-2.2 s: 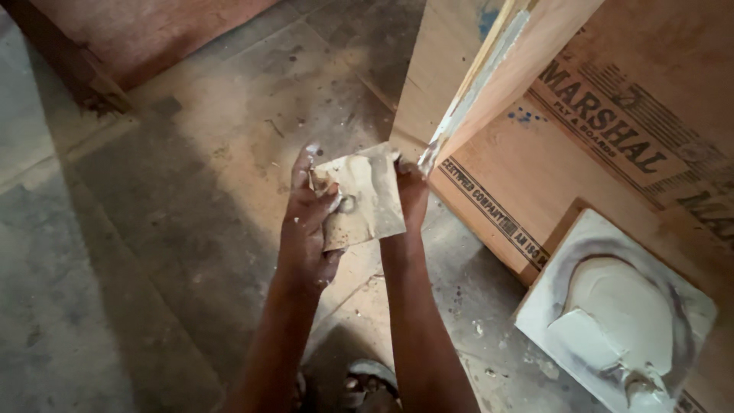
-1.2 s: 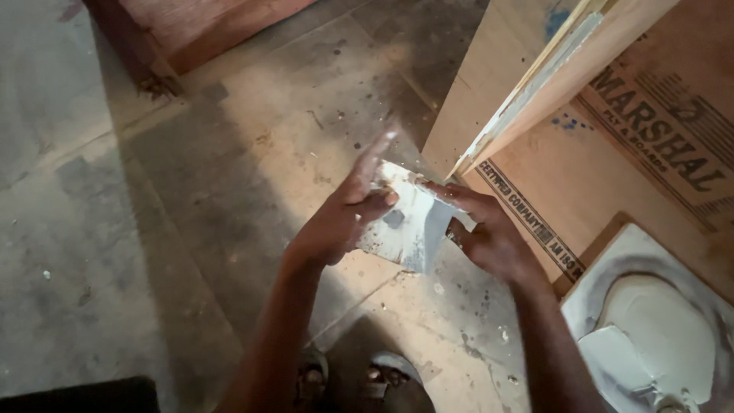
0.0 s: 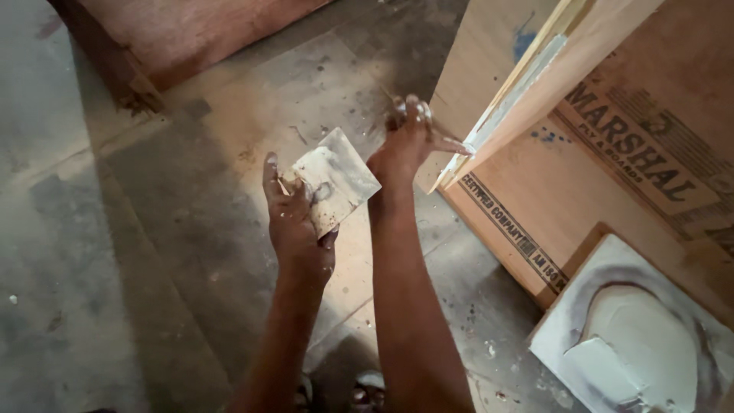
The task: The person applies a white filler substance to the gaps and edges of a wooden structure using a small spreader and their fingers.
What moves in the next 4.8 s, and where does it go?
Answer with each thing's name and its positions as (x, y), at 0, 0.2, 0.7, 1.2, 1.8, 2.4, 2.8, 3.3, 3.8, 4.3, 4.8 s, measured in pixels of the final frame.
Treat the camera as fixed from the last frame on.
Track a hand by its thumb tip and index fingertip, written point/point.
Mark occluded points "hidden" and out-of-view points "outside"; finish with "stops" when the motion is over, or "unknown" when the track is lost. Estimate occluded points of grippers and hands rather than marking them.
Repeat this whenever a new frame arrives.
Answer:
flat metal putty spreader: (333, 181) (327, 179) (340, 187) (335, 185) (337, 184) (356, 195) stops
left hand: (304, 181)/(274, 151) (295, 182)/(265, 154) (308, 182)/(280, 147) (302, 185)/(278, 150) (309, 185)/(286, 142) (320, 193)/(302, 147) (318, 181)/(302, 139) (318, 190)/(295, 145) (326, 186)/(306, 142) (321, 186)/(305, 145) (322, 189)/(311, 152)
right hand: (414, 105)/(419, 104) (377, 131)/(381, 123) (432, 123)/(430, 121) (404, 156)/(420, 150) (433, 183)/(444, 178) (455, 129)/(443, 130) (409, 152)/(405, 145) (444, 109)/(439, 106) (404, 148)/(464, 153) (389, 163)/(387, 149) (413, 187)/(455, 155)

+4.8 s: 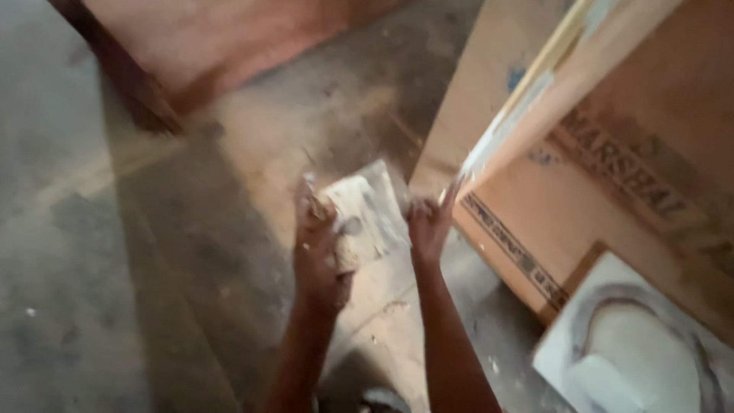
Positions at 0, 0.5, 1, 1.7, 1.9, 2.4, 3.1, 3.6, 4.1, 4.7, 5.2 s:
flat metal putty spreader: (365, 215) (399, 242) (403, 234) (426, 261) (432, 262) (435, 262) (440, 245) (444, 263) (446, 263) (391, 227) (367, 227)
left hand: (336, 212)/(325, 177) (354, 198)/(336, 161) (382, 215)/(360, 169) (416, 235)/(407, 182) (420, 236)/(410, 187) (422, 235)/(409, 179) (418, 228)/(406, 175) (432, 241)/(422, 190) (433, 245)/(423, 188) (376, 224)/(353, 191) (350, 224)/(330, 192)
right hand: (419, 209)/(458, 178) (448, 217)/(495, 190) (455, 276)/(443, 270) (470, 302)/(484, 228) (454, 291)/(477, 241) (480, 291)/(478, 241) (460, 331)/(446, 278) (453, 298)/(484, 220) (501, 283)/(499, 247) (484, 254)/(470, 229) (448, 168)/(441, 166)

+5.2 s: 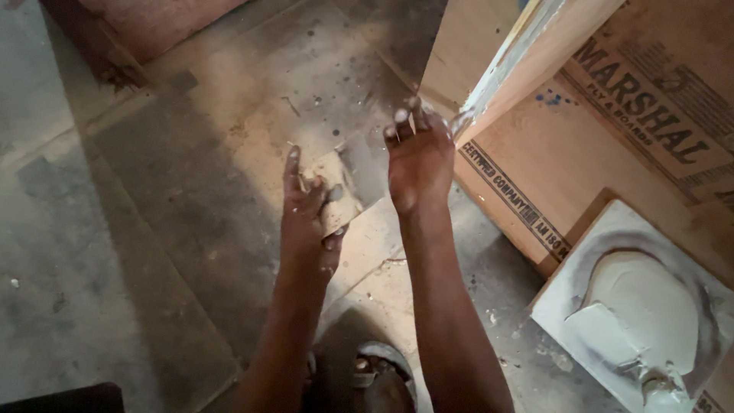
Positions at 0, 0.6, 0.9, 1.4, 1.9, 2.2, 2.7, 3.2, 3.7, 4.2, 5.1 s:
flat metal putty spreader: (344, 184) (325, 176) (324, 175) (309, 172) (315, 176) (319, 174) (310, 172) (297, 180) (298, 178) (307, 176) (322, 183)
left hand: (323, 181)/(302, 145) (304, 172)/(280, 138) (301, 170)/(280, 133) (285, 172)/(262, 132) (290, 171)/(269, 128) (296, 173)/(270, 128) (288, 169)/(263, 126) (276, 181)/(262, 150) (276, 172)/(257, 130) (283, 177)/(265, 136) (297, 175)/(275, 127)
right hand: (434, 113)/(427, 111) (437, 139)/(422, 124) (422, 52)/(472, 101) (436, 122)/(445, 117) (467, 72)/(458, 93) outside/(503, 3) (452, 64)/(441, 41) (395, 149)/(428, 117) (474, 32)/(463, 24) (431, 107)/(473, 86) (483, 70)/outside

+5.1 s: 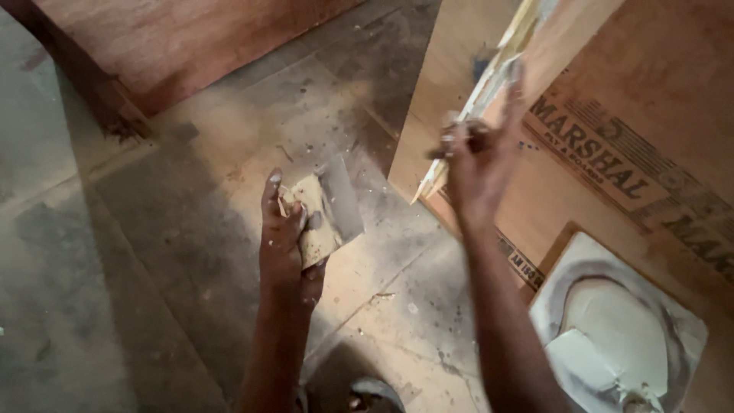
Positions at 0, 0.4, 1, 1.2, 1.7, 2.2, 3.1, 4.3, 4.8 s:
flat metal putty spreader: (325, 212) (338, 211) (381, 228) (387, 236) (375, 228) (373, 224) (441, 255) (385, 213) (375, 216)
left hand: (303, 205)/(283, 165) (316, 206)/(300, 169) (356, 212)/(340, 172) (369, 218)/(350, 167) (354, 214)/(334, 170) (352, 213)/(334, 178) (425, 231)/(414, 163) (360, 208)/(342, 186) (350, 204)/(330, 181)
right hand: (458, 118)/(527, 65) (451, 158)/(481, 117) (421, 243)/(444, 182) (418, 259)/(433, 195) (429, 259)/(423, 208) (475, 252)/(419, 224) (493, 270)/(489, 224) (448, 187)/(452, 139) (440, 160)/(467, 131)

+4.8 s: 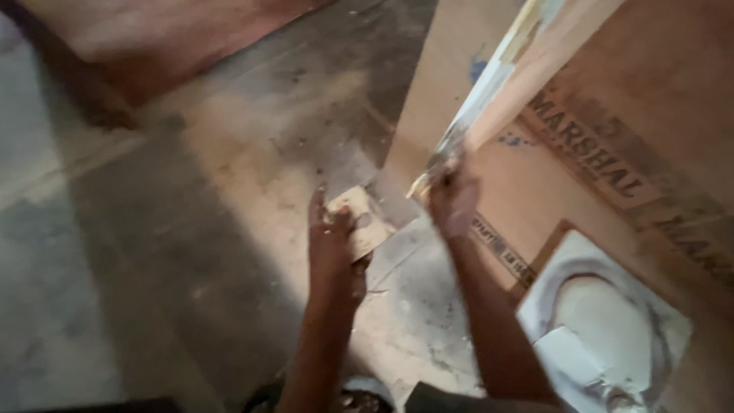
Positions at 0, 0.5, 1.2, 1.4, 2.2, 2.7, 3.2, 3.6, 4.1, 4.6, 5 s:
flat metal putty spreader: (372, 217) (369, 217) (371, 215) (376, 201) (510, 164) (578, 133) (540, 189) (716, 164) (613, 350) (578, 374) (593, 393)
left hand: (346, 205)/(325, 181) (343, 209)/(323, 185) (349, 208)/(327, 179) (343, 193)/(319, 172) (486, 142)/(455, 69) (590, 62)/outside (525, 164)/(516, 94) (729, 90)/outside (610, 327)/(611, 266) (568, 349)/(566, 299) (585, 366)/(577, 315)
right hand: (436, 158)/(464, 129) (450, 173)/(476, 118) (476, 153)/(517, 89) (440, 181)/(467, 132) (577, 211)/(586, 151) (568, 201)/(565, 155) (556, 176)/(557, 140) (655, 267)/(679, 230) outside/(645, 383) outside/(732, 407) outside

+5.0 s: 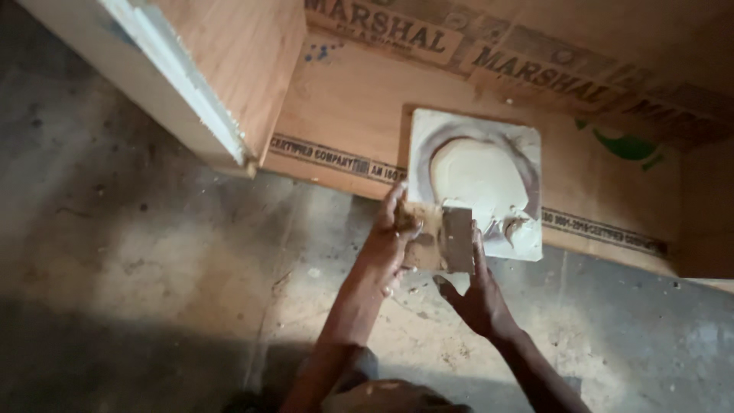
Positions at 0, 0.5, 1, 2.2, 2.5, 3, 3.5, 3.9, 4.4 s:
flat metal putty spreader: (437, 237) (424, 233) (456, 236) (494, 240) (508, 221) (493, 235) (485, 170) (377, 145) (299, 268)
left hand: (420, 224)/(403, 185) (412, 217)/(397, 171) (451, 256)/(443, 242) (438, 272)/(427, 244) (438, 273)/(427, 246) (433, 284)/(431, 249) (447, 222)/(444, 223) (331, 173)/(322, 158) (207, 180)/(236, 127)
right hand: (441, 284)/(479, 227) (477, 254)/(458, 229) (453, 268)/(445, 250) (489, 242)/(477, 234) (510, 233)/(516, 225) (488, 253)/(471, 245) (493, 186)/(475, 170) (476, 181)/(448, 144) (422, 154)/(365, 134)

